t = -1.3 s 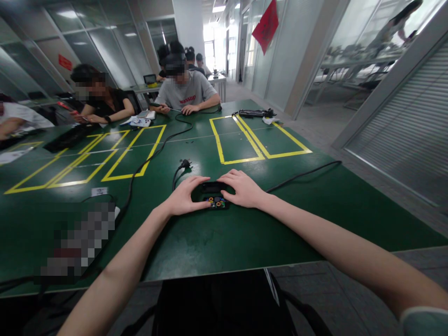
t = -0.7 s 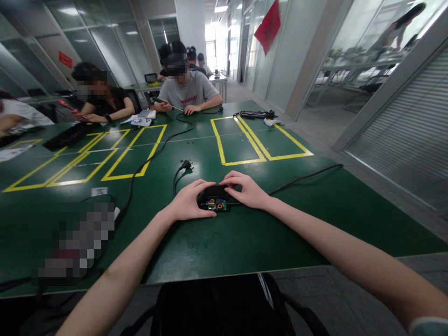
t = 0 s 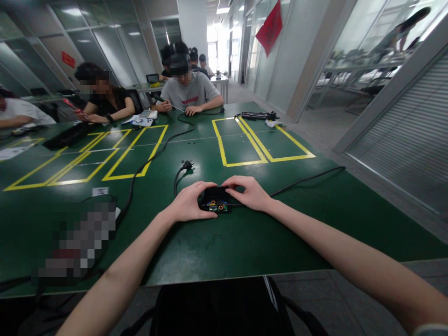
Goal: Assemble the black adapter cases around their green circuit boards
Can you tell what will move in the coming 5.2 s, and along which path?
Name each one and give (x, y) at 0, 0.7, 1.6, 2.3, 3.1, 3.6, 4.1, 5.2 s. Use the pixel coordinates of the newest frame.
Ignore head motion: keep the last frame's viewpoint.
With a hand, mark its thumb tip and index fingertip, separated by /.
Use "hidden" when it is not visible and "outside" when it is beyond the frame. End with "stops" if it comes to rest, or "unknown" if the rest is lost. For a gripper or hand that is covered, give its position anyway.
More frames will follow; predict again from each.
black adapter case bottom half: (219, 212) (219, 212) (219, 203) (219, 202) (221, 199) (219, 202) (224, 197) hidden
left hand: (216, 216)/(218, 187) (216, 216)/(218, 185) (218, 206)/(217, 195) (217, 206)/(218, 193) (216, 203)/(220, 186) (220, 206)/(221, 186) (217, 200)/(222, 181) (219, 204)/(224, 198)
right hand: (227, 190)/(222, 189) (226, 190)/(222, 191) (221, 204)/(220, 197) (222, 202)/(220, 195) (221, 198)/(223, 191) (223, 187)/(227, 189) (223, 200)/(223, 193) unknown

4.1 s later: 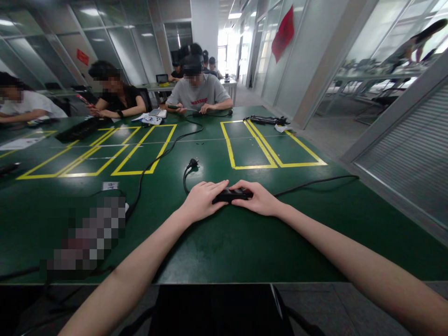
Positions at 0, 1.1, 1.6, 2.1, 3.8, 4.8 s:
green circuit board with power cords: hidden hidden hidden (308, 160) (304, 160) (233, 205)
black adapter case top half: (232, 194) hidden hidden (315, 162) hidden (311, 162)
black adapter case bottom half: (232, 199) hidden hidden (305, 164) (299, 164) (238, 215)
left hand: (225, 201)/(231, 183) (227, 206)/(231, 200) (226, 205)/(232, 199) (226, 206)/(232, 199) (226, 206)/(231, 201) (230, 209)/(232, 199)

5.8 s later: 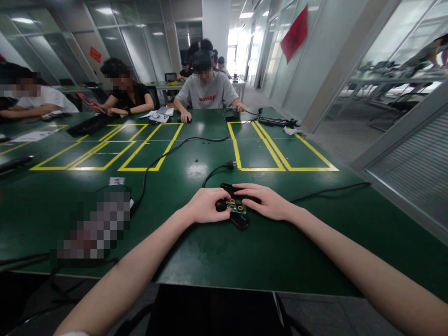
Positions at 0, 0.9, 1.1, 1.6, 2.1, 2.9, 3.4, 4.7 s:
green circuit board with power cords: (237, 207) (225, 200) (226, 200) (226, 198) (224, 196) (224, 196) (221, 201) (224, 203)
black adapter case bottom half: (239, 220) (225, 217) (225, 217) (225, 217) (222, 215) (223, 211) stops
left hand: (229, 210)/(230, 204) (219, 204)/(220, 198) (218, 204)/(220, 199) (219, 201)/(220, 197) (219, 200)/(219, 196) (216, 199)/(216, 196) (221, 211)/(214, 199) (215, 202)/(209, 202)
right hand: (241, 203)/(231, 198) (234, 218)/(234, 213) (240, 198)/(235, 195) (234, 212)/(230, 195) (233, 219)/(231, 206) (241, 197)/(242, 196) (241, 202)/(238, 200) (239, 203)/(238, 202)

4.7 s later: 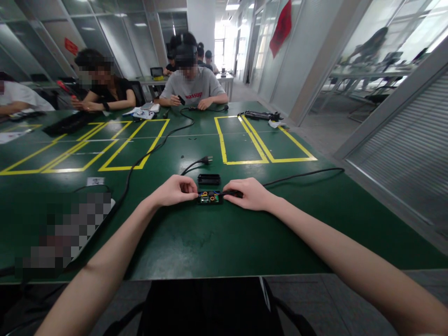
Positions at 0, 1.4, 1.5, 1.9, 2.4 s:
left hand: (200, 197)/(195, 197) (207, 197)/(208, 173) (210, 199)/(209, 170) (209, 199)/(209, 171) (208, 199)/(211, 178)
right hand: (224, 197)/(223, 196) (221, 187)/(218, 180) (220, 190)/(215, 177) (223, 188)/(216, 184) (223, 193)/(214, 191)

